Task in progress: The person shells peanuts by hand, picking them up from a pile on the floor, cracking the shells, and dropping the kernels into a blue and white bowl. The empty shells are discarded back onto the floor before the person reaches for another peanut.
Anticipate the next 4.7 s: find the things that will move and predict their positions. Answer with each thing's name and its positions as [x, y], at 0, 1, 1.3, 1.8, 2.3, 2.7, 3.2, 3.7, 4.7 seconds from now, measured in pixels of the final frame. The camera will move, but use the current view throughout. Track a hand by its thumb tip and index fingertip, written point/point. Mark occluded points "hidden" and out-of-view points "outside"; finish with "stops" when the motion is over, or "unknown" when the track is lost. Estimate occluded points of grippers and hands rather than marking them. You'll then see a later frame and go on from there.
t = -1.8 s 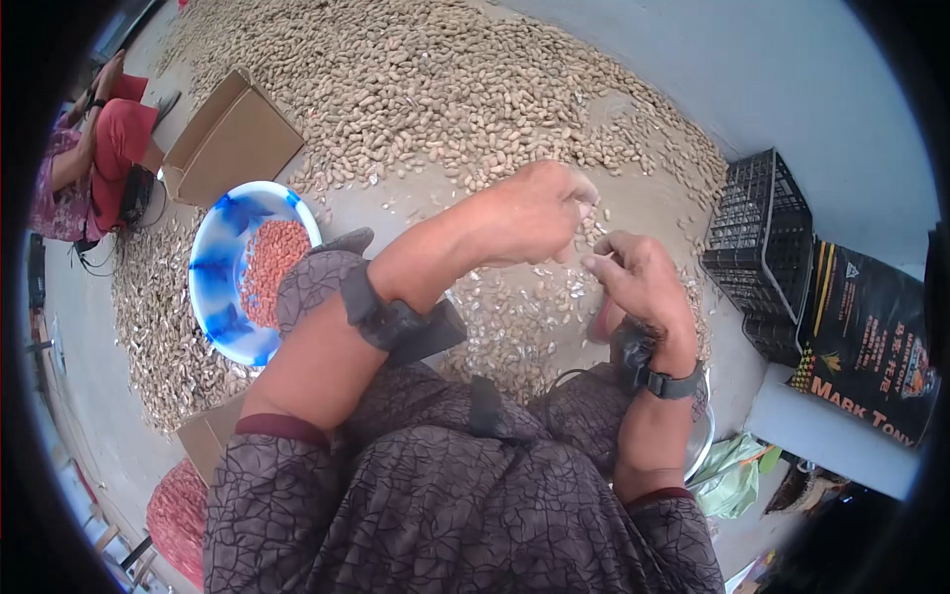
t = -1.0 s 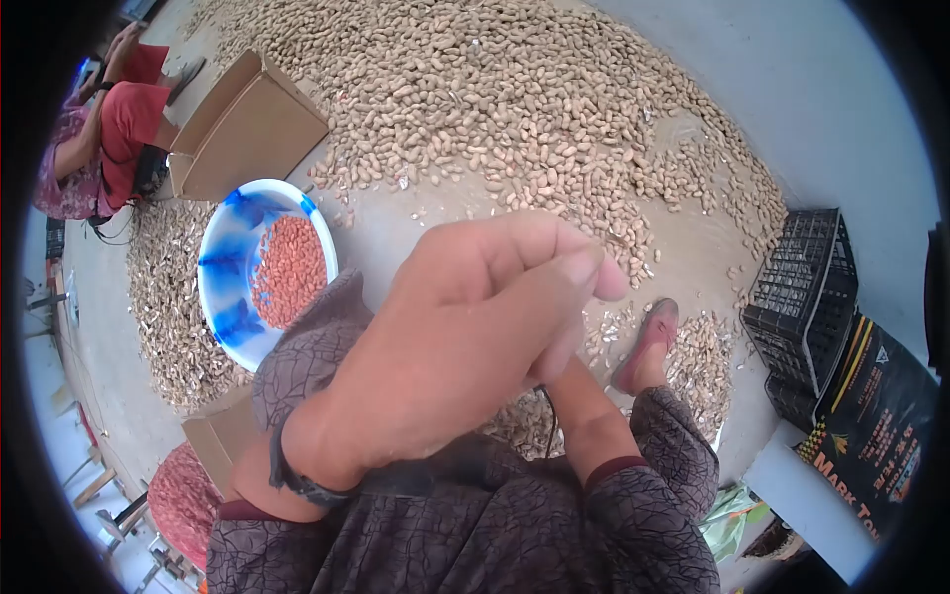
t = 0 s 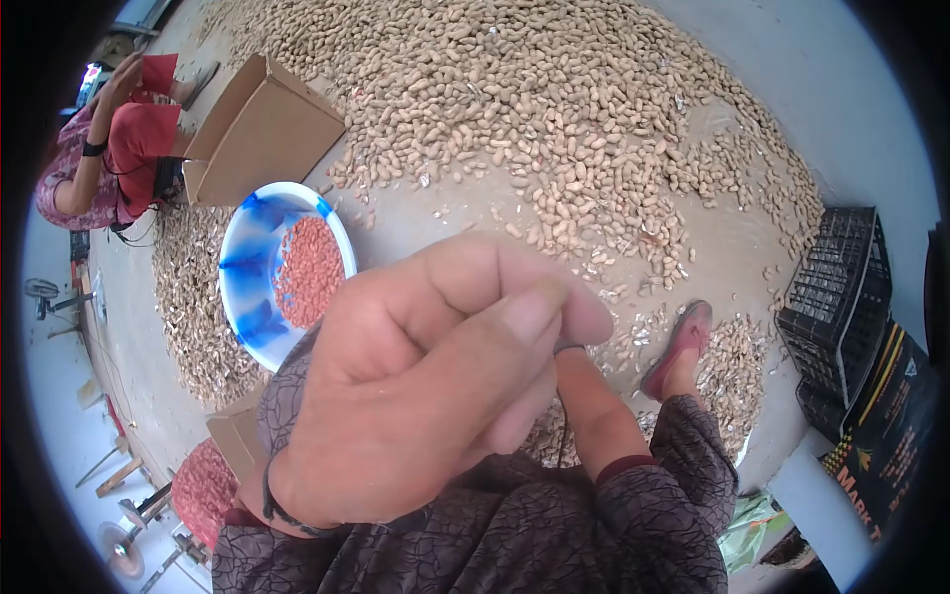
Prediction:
peanut in shell: hidden [673, 283] [716, 406] [716, 443] [716, 459] [718, 485] hidden hidden [768, 445]
handful of peanuts: hidden [685, 356] [702, 470] [701, 486] [735, 481] [686, 517] hidden hidden hidden
left hand: [544, 282]/[584, 328] [610, 264]/[642, 260] [694, 409]/[711, 365] [733, 428]/[715, 430] [738, 452]/[733, 444] [731, 512]/[738, 484] [717, 474]/[739, 461] [729, 530]/[766, 488] [772, 464]/[788, 434]
right hand: [530, 299]/[542, 287] [685, 303]/[654, 288] [744, 424]/[690, 409] [742, 444]/[699, 440] [773, 455]/[763, 406] [712, 506]/[712, 434] [717, 512]/[699, 439] [744, 488]/[728, 416] [743, 459]/[744, 413]

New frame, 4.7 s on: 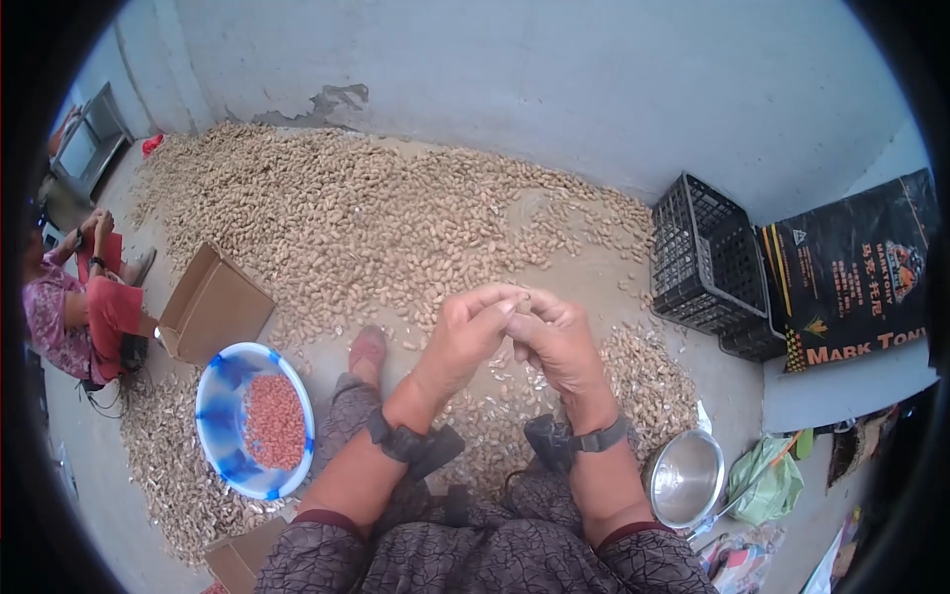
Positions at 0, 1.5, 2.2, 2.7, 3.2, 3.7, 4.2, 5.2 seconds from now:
peanut in shell: [521, 304] [517, 303] [501, 301] [496, 309] [523, 297] [520, 299] [520, 308] [547, 311]
left hand: [513, 301]/[534, 295] [515, 308]/[516, 315] [492, 286]/[504, 294] [493, 286]/[506, 303] [496, 285]/[511, 297] [512, 308]/[512, 311] [525, 331]/[514, 336] [507, 309]/[507, 329]
right hand: [509, 317]/[502, 304] [509, 329]/[513, 336] [502, 319]/[499, 307] [517, 325]/[505, 308] [520, 310]/[523, 307] [532, 304]/[530, 307] [529, 314]/[525, 317] [561, 301]/[554, 295]

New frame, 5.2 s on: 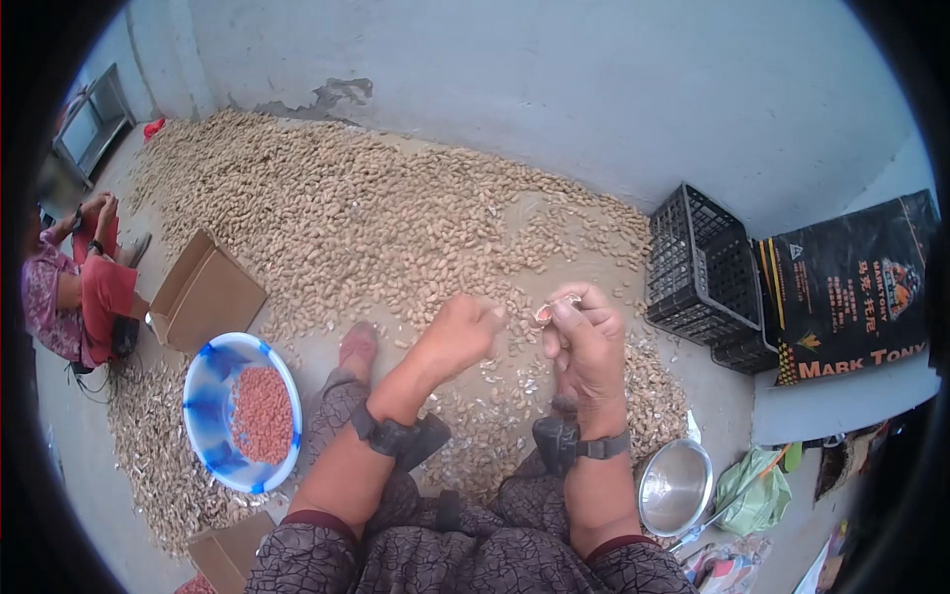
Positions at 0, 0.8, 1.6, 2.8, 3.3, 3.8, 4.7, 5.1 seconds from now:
left hand: [504, 310]/[502, 330] [513, 307]/[526, 320] [477, 278]/[492, 304] [514, 297]/[522, 291] [516, 294]/[536, 302] [516, 296]/[533, 309] [542, 335]/[550, 329] [536, 338]/[546, 333]
right hand: [559, 303]/[552, 297] [546, 305]/[542, 308] [538, 310]/[524, 335] [530, 312]/[528, 304] [525, 320]/[529, 311] [522, 319]/[525, 304] [527, 321]/[522, 316] [518, 321]/[517, 322]

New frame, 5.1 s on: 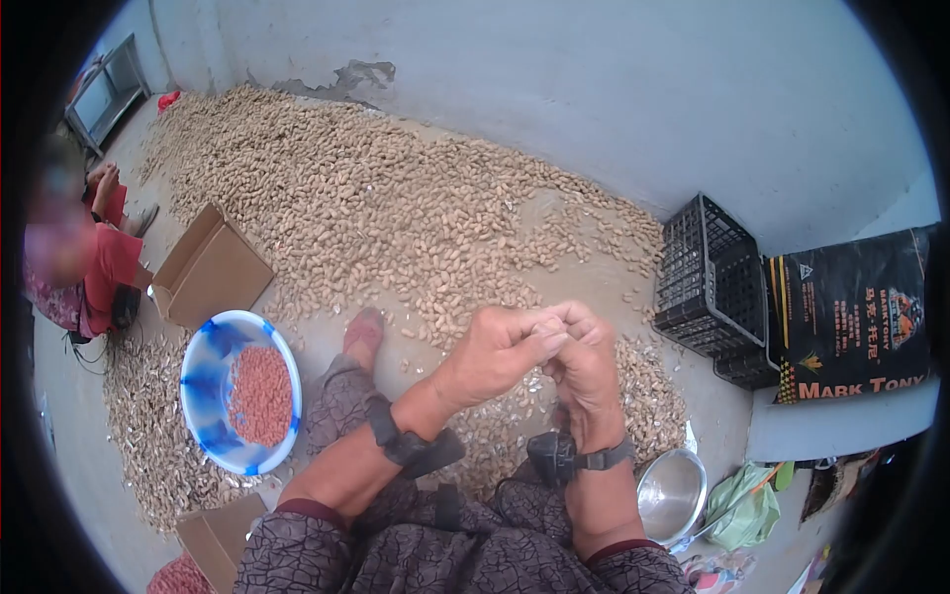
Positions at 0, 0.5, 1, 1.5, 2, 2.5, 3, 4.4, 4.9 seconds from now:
peanut in shell: hidden [542, 309] [559, 325] [549, 314] [539, 303] [524, 297] [463, 261] [455, 279] [444, 289]
left hand: [560, 339]/[568, 335] [534, 301]/[558, 313] [552, 333]/[565, 332] [555, 326]/[567, 320] [527, 287]/[546, 308] [520, 295]/[532, 314] [466, 265]/[479, 281] [461, 283]/[453, 301] [447, 292]/[435, 311]
right hand: [542, 321]/[539, 321] [538, 324]/[533, 302] [538, 329]/[535, 323] [538, 324]/[533, 319] [543, 317]/[544, 287] [559, 328]/[552, 310] [626, 371]/[618, 364] [698, 433]/[691, 428] [663, 425]/[657, 421]

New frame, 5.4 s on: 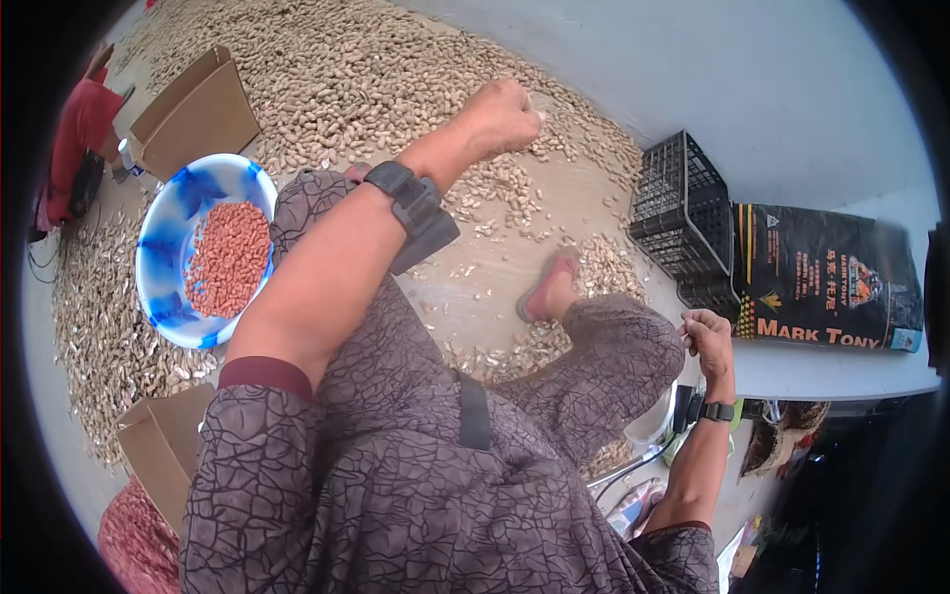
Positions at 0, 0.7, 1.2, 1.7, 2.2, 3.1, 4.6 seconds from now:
peanut in shell: [539, 116] [571, 168] [610, 178] [624, 164] hidden hidden hidden
left hand: [542, 119]/[517, 136] [572, 164]/[572, 178] [612, 173]/[607, 173] [604, 159]/[601, 169] [582, 139]/[589, 149] [562, 88]/[551, 110] [520, 91]/[520, 114]
right hand: [689, 321]/[682, 317] [645, 228]/[636, 231] [633, 188]/[621, 180] [631, 165]/[621, 159] [557, 252]/[557, 252] [527, 272]/[523, 273] [514, 222]/[517, 224]

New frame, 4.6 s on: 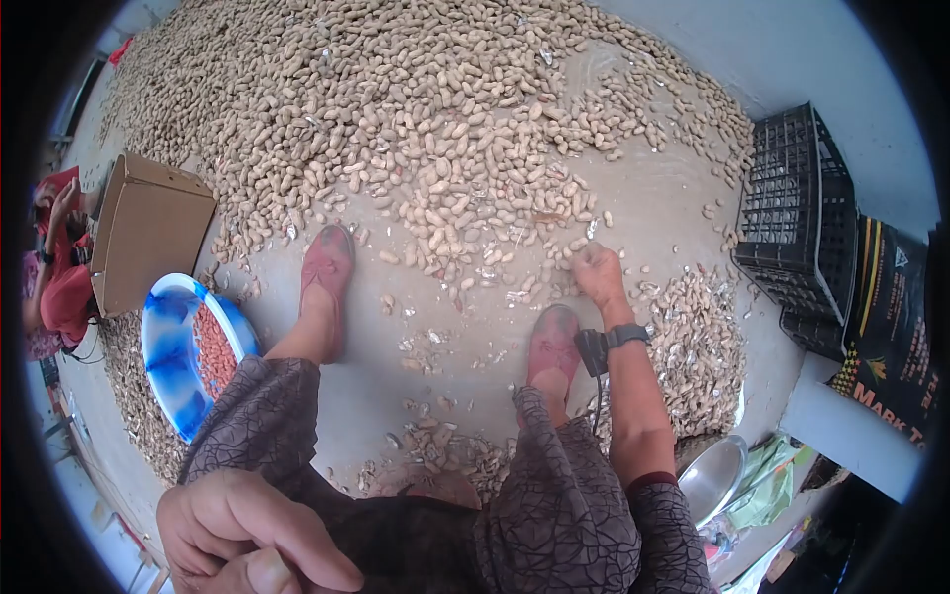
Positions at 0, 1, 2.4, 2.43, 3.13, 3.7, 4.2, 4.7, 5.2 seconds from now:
small peanut in shell: hidden hidden hidden hidden hidden hidden [654, 352] outside hidden
left hand: [274, 580]/[333, 568] outside [238, 560]/[295, 563] [240, 560]/[297, 564] [277, 578]/[332, 575] [229, 591]/[290, 581] outside/[395, 573] unknown
right hand: [572, 261]/[576, 261] [570, 287]/[579, 292] [555, 265]/[563, 259] [555, 268]/[563, 263] [576, 282]/[576, 287] [568, 275]/[570, 274] [686, 356]/[683, 337] unknown

